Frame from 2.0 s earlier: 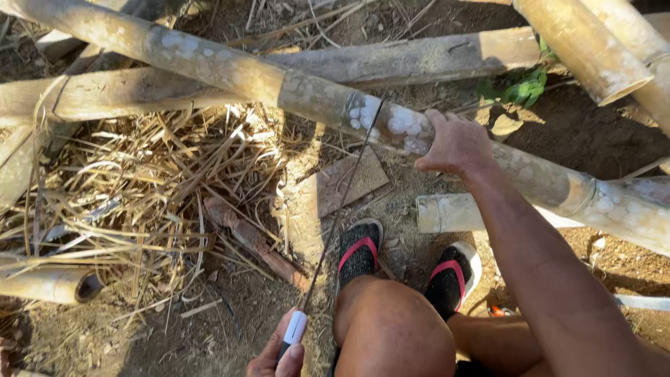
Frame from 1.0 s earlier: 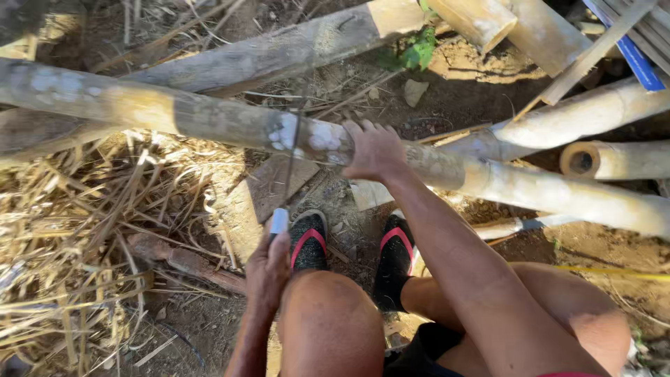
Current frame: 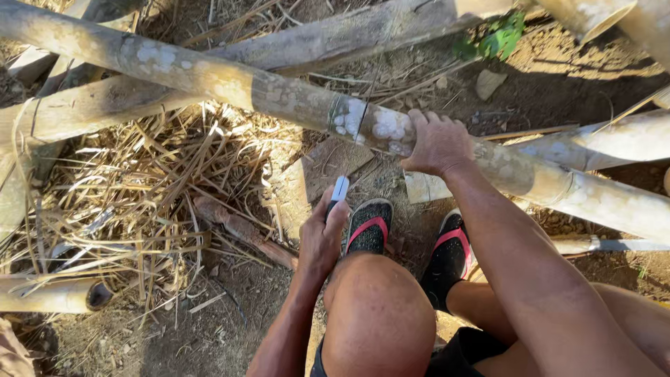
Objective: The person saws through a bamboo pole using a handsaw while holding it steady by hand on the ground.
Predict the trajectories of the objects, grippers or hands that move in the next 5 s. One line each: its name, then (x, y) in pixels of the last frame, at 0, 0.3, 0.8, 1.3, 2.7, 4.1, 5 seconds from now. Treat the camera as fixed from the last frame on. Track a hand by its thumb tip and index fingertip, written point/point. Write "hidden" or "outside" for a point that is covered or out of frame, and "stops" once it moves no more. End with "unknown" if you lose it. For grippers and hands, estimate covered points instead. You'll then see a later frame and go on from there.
handsaw with black and white handle: (355, 141) (319, 243) (354, 136) (352, 147) (330, 202) (351, 140) (353, 148)
left hand: (341, 204)/(336, 186) (298, 324)/(289, 293) (338, 206)/(332, 187) (339, 217)/(331, 196) (312, 281)/(305, 257) (336, 213)/(327, 198) (330, 225)/(321, 206)

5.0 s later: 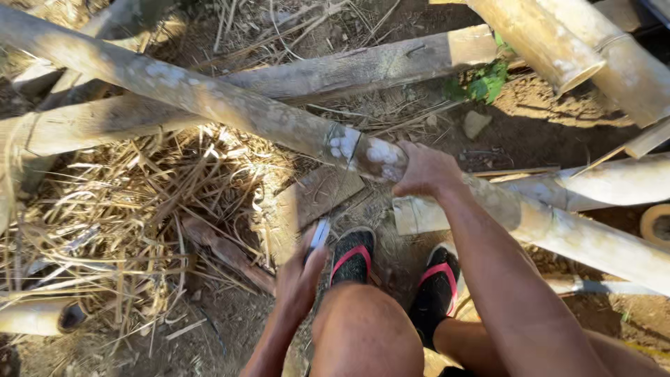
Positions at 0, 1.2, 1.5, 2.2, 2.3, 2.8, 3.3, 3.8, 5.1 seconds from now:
handsaw with black and white handle: (342, 176) (340, 184) (347, 163) (352, 147) (340, 177) (349, 151) (307, 260) (349, 151) (341, 174)
left hand: (317, 251)/(309, 231) (318, 259)/(313, 238) (328, 229)/(323, 211) (334, 206)/(327, 187) (317, 252)/(311, 231) (331, 219)/(323, 199) (283, 339)/(275, 314) (332, 215)/(333, 206) (322, 246)/(312, 231)

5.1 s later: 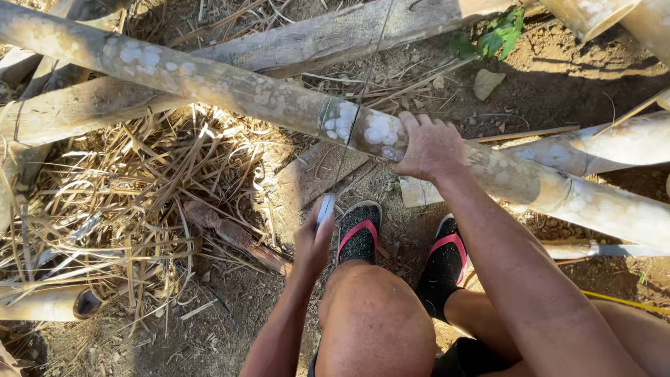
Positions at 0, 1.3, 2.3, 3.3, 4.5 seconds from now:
handsaw with black and white handle: (345, 150) (308, 255) (315, 235) (318, 238) (341, 164)
left hand: (328, 226)/(318, 211) (288, 336)/(281, 306) (295, 305)/(299, 302) (299, 307)/(297, 306) (321, 232)/(323, 237)

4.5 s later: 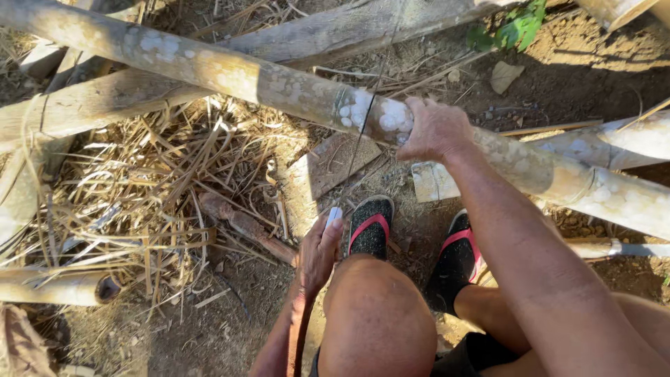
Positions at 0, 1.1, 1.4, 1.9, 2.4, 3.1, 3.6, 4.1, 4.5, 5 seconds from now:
handsaw with black and white handle: (353, 159) (320, 255) (366, 116) (324, 241) (346, 184) (362, 134) (350, 164) (362, 124) (344, 191) (357, 146)
left hand: (333, 226)/(334, 232) (303, 319)/(303, 310) (355, 169)/(355, 177) (309, 308)/(307, 306) (327, 249)/(327, 267) (347, 189)/(346, 204) (338, 225)/(333, 238) (354, 177)/(349, 181) (327, 255)/(326, 259) (346, 200)/(345, 207)

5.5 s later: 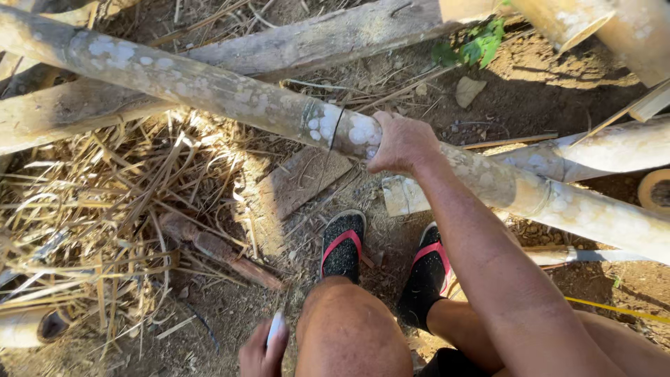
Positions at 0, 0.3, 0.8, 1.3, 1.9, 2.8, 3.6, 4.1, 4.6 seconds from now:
handsaw with black and white handle: (299, 247) (333, 138) (310, 217) (300, 238) (322, 178) (295, 252) (296, 259) (324, 162) (319, 173)
left hand: (283, 318)/(281, 316) (319, 201)/(318, 218) (293, 294)/(292, 292) (285, 310)/(285, 315) (305, 248)/(305, 263) (277, 323)/(275, 326) (278, 333)/(278, 327) (310, 225)/(310, 242) (304, 238)/(303, 253)

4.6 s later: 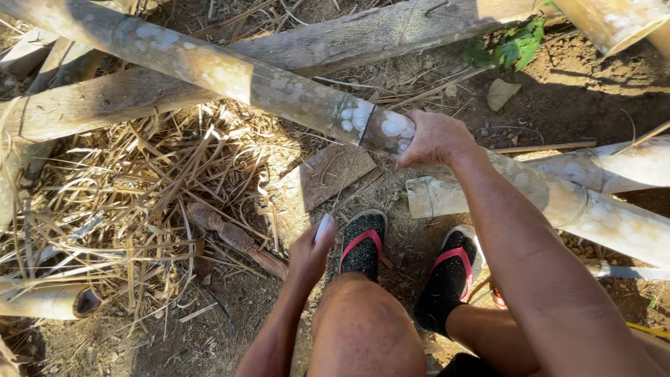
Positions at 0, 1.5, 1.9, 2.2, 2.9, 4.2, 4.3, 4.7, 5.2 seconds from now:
handsaw with black and white handle: (348, 170) (359, 148) (359, 148) (357, 152) (364, 135) (341, 193) (359, 145) (321, 234) (373, 119)
long bamboo pole with white spots: (393, 131) (412, 134) (388, 138) (399, 144) (389, 133) (395, 126) stops
left hand: (330, 233)/(326, 248) (94, 304)/(74, 325) (205, 264)/(201, 258) (350, 225)/(330, 198) (344, 206)/(340, 208) (320, 266)/(318, 258) (338, 209)/(342, 209) (300, 308)/(298, 292) (354, 175)/(355, 183)
right hand: (405, 169)/(410, 125) (409, 170)/(416, 128) (392, 176)/(405, 120) (424, 182)/(437, 127) (396, 171)/(409, 116) (410, 166)/(408, 114) stops

